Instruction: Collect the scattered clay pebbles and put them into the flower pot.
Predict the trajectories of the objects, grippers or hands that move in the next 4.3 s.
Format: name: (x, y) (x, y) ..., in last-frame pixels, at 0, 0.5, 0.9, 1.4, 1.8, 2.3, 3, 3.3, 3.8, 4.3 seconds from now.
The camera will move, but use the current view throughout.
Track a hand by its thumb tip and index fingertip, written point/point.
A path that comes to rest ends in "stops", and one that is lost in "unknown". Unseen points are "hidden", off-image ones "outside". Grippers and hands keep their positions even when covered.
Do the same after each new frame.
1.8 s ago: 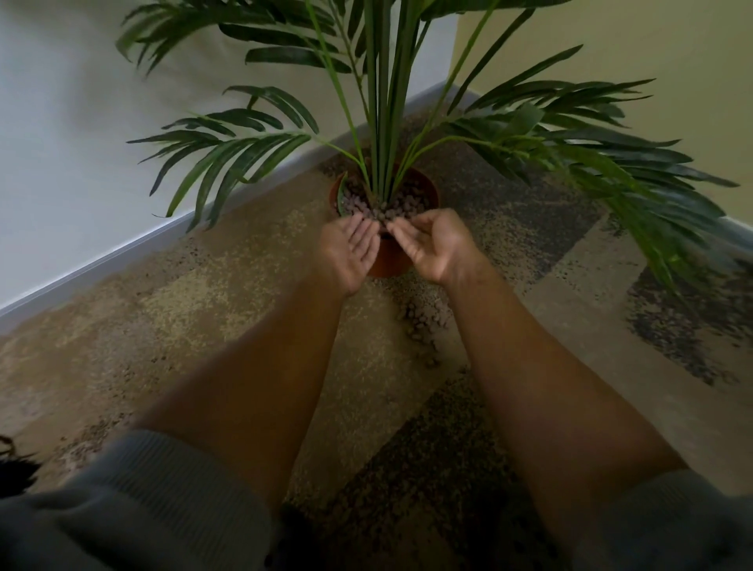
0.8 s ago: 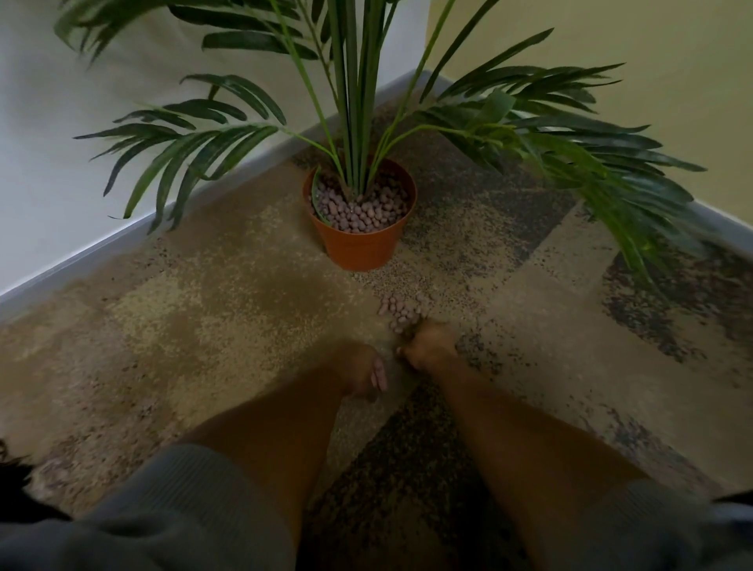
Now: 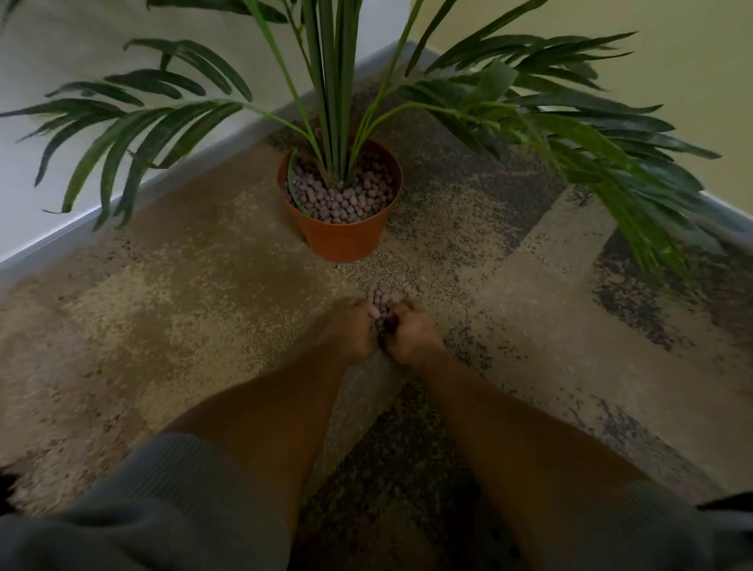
handful of clay pebbles: (387, 323) (386, 329) (383, 329) (394, 325) (370, 310) (363, 200) hidden hidden hidden hidden
left hand: (384, 342)/(380, 326) (379, 349)/(382, 327) (373, 349)/(377, 343) (360, 319)/(368, 324) (340, 290)/(350, 290) (303, 182)/(334, 170) (322, 210)/(345, 204) (366, 252)/(371, 245) (388, 320)/(383, 271) (382, 319)/(381, 313)
right hand: (381, 333)/(389, 309) (382, 335)/(384, 326) (375, 334)/(384, 336) (396, 327)/(391, 315) (390, 293)/(383, 291) (390, 182)/(367, 176) (390, 218)/(374, 213) (402, 268)/(393, 270) (394, 311)/(403, 281) (389, 317)/(385, 312)

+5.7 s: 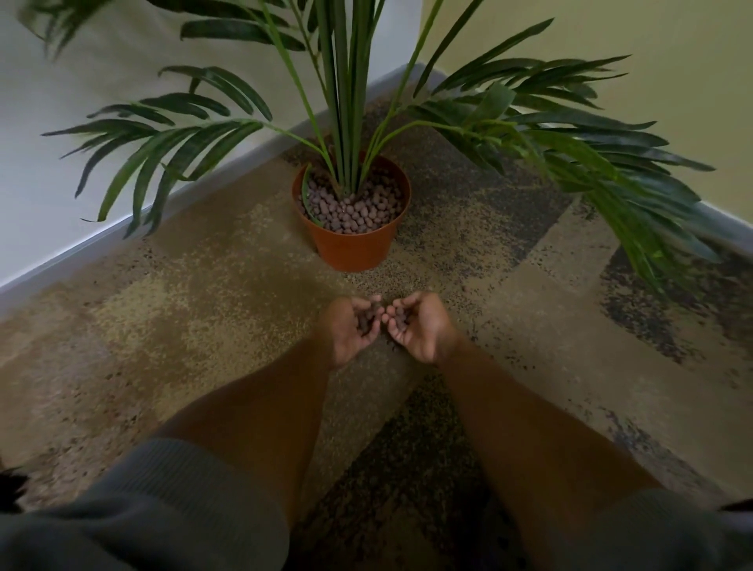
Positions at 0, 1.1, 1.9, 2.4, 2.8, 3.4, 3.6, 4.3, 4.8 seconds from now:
handful of clay pebbles: (384, 318) (368, 206) hidden hidden hidden hidden hidden hidden hidden
small handful of clay pebbles: hidden (392, 343) (392, 343) (382, 336) (382, 337) (388, 340) (400, 333) (386, 254) (380, 210)
left hand: (368, 309)/(381, 301) (323, 189)/(353, 184) (336, 277)/(344, 273) (367, 368)/(360, 342) (360, 355)/(359, 351) (356, 349)/(352, 350) (355, 337)/(360, 331) (340, 233)/(347, 231) (316, 183)/(342, 159)
right hand: (403, 304)/(396, 304) (397, 201)/(371, 198) (382, 288)/(374, 290) (380, 343)/(384, 327) (386, 338)/(386, 330) (386, 334)/(387, 335) (393, 327)/(400, 320) (391, 241)/(374, 237) (395, 188)/(363, 188)

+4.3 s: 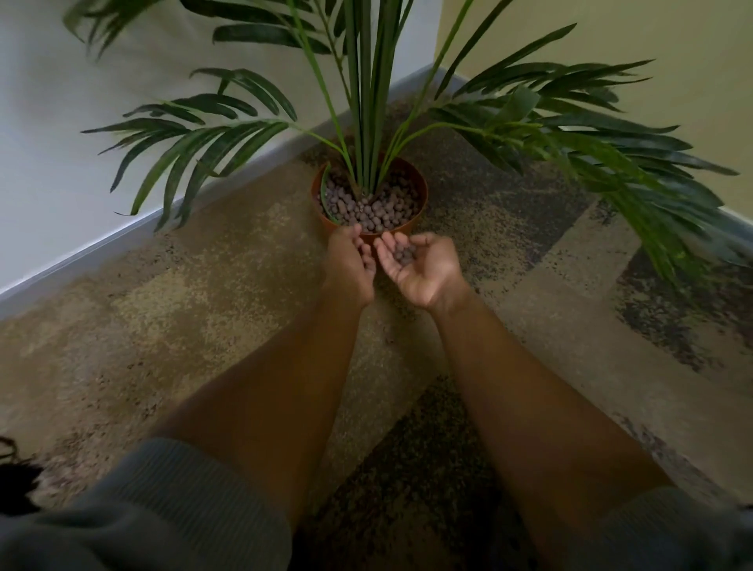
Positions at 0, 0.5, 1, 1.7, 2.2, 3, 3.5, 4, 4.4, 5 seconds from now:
small handful of clay pebbles: (404, 253) (399, 209) hidden hidden hidden hidden hidden hidden hidden hidden
few clay pebbles: hidden hidden hidden (386, 326) (390, 329) (396, 301) (405, 215) hidden hidden hidden
left hand: (358, 232)/(365, 230) (337, 182)/(362, 159) (331, 214)/(353, 206) (372, 307)/(376, 302) (379, 325)/(384, 321) (364, 287)/(373, 283) (359, 236)/(374, 238) (369, 277)/(377, 278) (381, 298)/(380, 292) (390, 302)/(383, 293)
right hand: (408, 241)/(392, 236) (414, 188)/(382, 188) (407, 225)/(392, 220) (392, 324)/(390, 330) (381, 337)/(377, 341) (393, 304)/(386, 293) (411, 198)/(398, 196) (436, 246)/(423, 239) (448, 294)/(448, 297) (482, 291)/(483, 291)

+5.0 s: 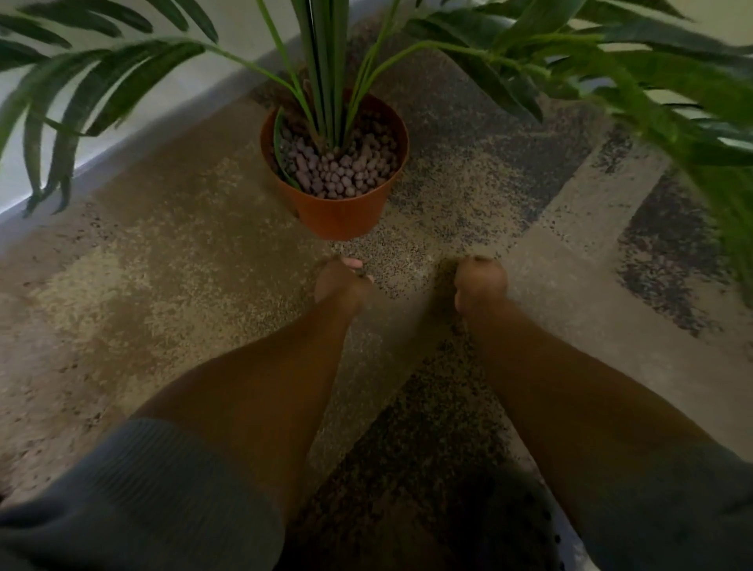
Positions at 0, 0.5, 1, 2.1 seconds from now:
single clay pebble: (360, 272) (360, 276) (349, 293) (325, 182)
left hand: (368, 277)/(360, 266) (366, 277)/(364, 271) (348, 278)/(359, 272) (290, 160)/(324, 147)
right hand: (472, 259)/(473, 257) (464, 259)/(463, 255) (407, 274)/(396, 263) (362, 158)/(339, 151)

